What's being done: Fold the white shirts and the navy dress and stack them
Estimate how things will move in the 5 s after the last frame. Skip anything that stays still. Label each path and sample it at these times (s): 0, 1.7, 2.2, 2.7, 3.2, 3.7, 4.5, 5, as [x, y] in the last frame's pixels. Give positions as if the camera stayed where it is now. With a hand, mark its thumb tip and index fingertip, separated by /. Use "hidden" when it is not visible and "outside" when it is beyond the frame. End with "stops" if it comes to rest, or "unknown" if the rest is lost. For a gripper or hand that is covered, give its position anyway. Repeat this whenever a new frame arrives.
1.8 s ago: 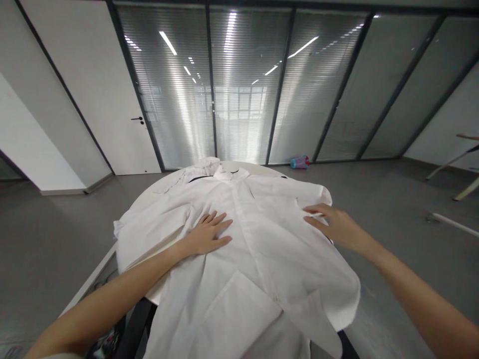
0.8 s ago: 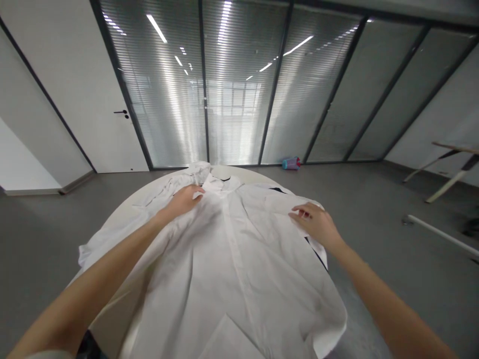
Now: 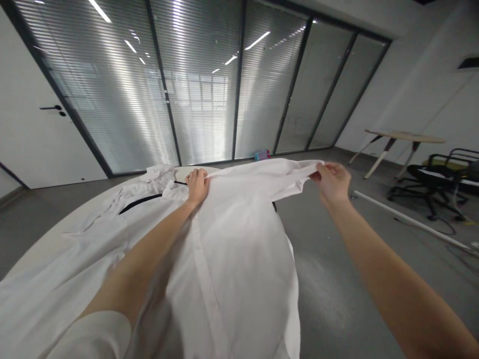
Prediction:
white shirt with chest pocket: [213, 254] [216, 254] [208, 263] [209, 259] [207, 256] [204, 264] [201, 268] [193, 272]
left hand: [209, 176]/[207, 175] [205, 182]/[203, 180] [161, 197]/[156, 195] unknown
right hand: [316, 160]/[322, 166] [302, 195]/[301, 196] [265, 193]/[262, 192] [213, 189]/[216, 183] [214, 185]/[215, 185] [207, 193]/[205, 187] [93, 248]/[90, 246] [99, 245]/[94, 241]

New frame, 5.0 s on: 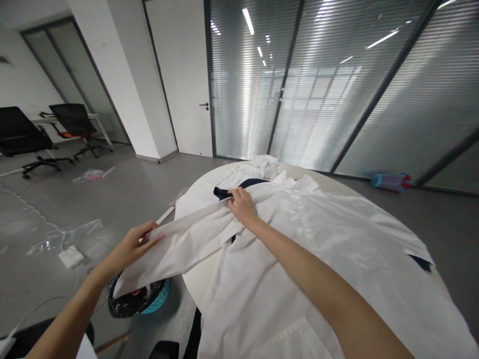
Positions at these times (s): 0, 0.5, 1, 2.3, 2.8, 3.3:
white shirt with chest pocket: [296, 261] [300, 259] [294, 274] [286, 268] [289, 259] [289, 259]
left hand: [163, 237]/[157, 239] [170, 208]/[168, 204] [278, 210]/[280, 204] outside outside unknown
right hand: [231, 199]/[227, 195] [229, 187]/[226, 182] unknown

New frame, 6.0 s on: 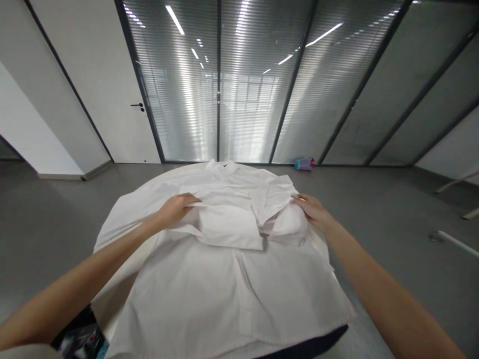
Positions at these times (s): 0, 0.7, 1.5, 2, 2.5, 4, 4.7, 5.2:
white long-sleeved shirt: [236, 219] [213, 241] [205, 214] [206, 219] [212, 255] [181, 238] [189, 239] [186, 228]
left hand: [194, 204]/[200, 202] [109, 231]/[111, 222] [169, 147]/[164, 146] [159, 194]/[151, 188] [160, 302]/[174, 292] unknown
right hand: [291, 195]/[293, 196] [339, 202]/[341, 205] [271, 171]/[276, 171] [327, 154]/[325, 153] [338, 249]/[325, 236] [257, 214]/[254, 210] [243, 210]/[243, 208] [262, 192]/[260, 190]

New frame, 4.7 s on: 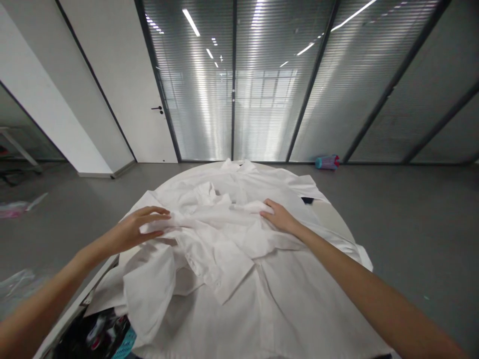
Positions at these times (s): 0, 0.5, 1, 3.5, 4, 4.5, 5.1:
white long-sleeved shirt: [206, 239] [204, 228] [213, 231] [237, 249] [238, 241] [236, 240] [242, 246]
left hand: [162, 227]/[170, 217] [121, 185]/[122, 187] unknown
right hand: [261, 212]/[260, 209] [282, 194]/[280, 192] [282, 204]/[278, 195] unknown

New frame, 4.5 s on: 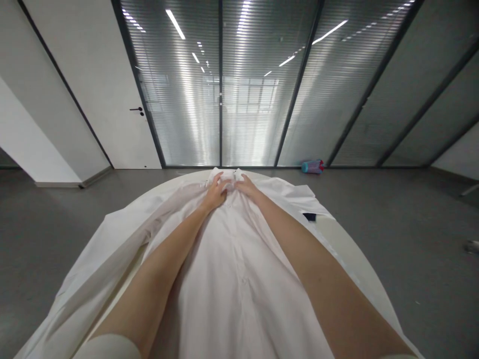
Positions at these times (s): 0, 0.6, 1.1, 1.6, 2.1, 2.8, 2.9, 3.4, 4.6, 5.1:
white long-sleeved shirt: [228, 269] [237, 284] [246, 279] [240, 263] [239, 267] [239, 267] [240, 267] [243, 259] [229, 278] [228, 289]
left hand: [222, 189]/[227, 179] [238, 193]/[240, 192] [274, 206]/[272, 190] [272, 205]/[264, 195] [269, 204]/[264, 197] [267, 199]/[263, 195] [256, 192]/[256, 188] [207, 182]/[205, 182] [102, 277]/[110, 253] [56, 234]/[49, 238]
right hand: [234, 184]/[237, 175] outside outside [339, 180]/[341, 184] [320, 198]/[316, 203] [324, 193]/[323, 194] [317, 190]/[314, 190] [282, 183]/[282, 183] [253, 208]/[253, 200] [254, 210]/[253, 202]

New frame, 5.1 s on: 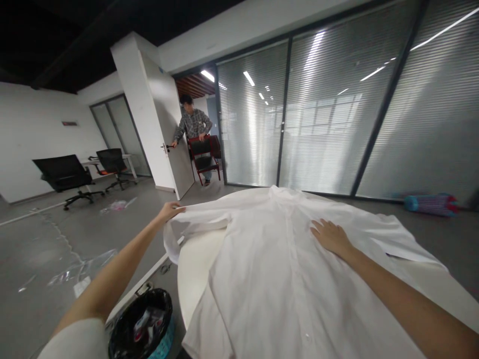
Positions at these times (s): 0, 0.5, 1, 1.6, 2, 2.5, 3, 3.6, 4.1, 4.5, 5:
left hand: [188, 209]/[184, 211] [184, 216]/[181, 213] [228, 203]/[230, 201] [237, 199]/[239, 196] [233, 208]/[230, 204] [243, 223]/[242, 213] [260, 212]/[258, 205] [266, 208]/[267, 200] [264, 207]/[265, 201] [257, 210]/[255, 205] [271, 206]/[267, 198]
right hand: [313, 229]/[313, 223] [313, 230]/[313, 223] [314, 230]/[314, 223] [315, 230]/[314, 223] [315, 230]/[314, 223] [315, 230]/[314, 224] [346, 240]/[343, 235] [343, 246]/[342, 236] [346, 246]/[344, 237] stops

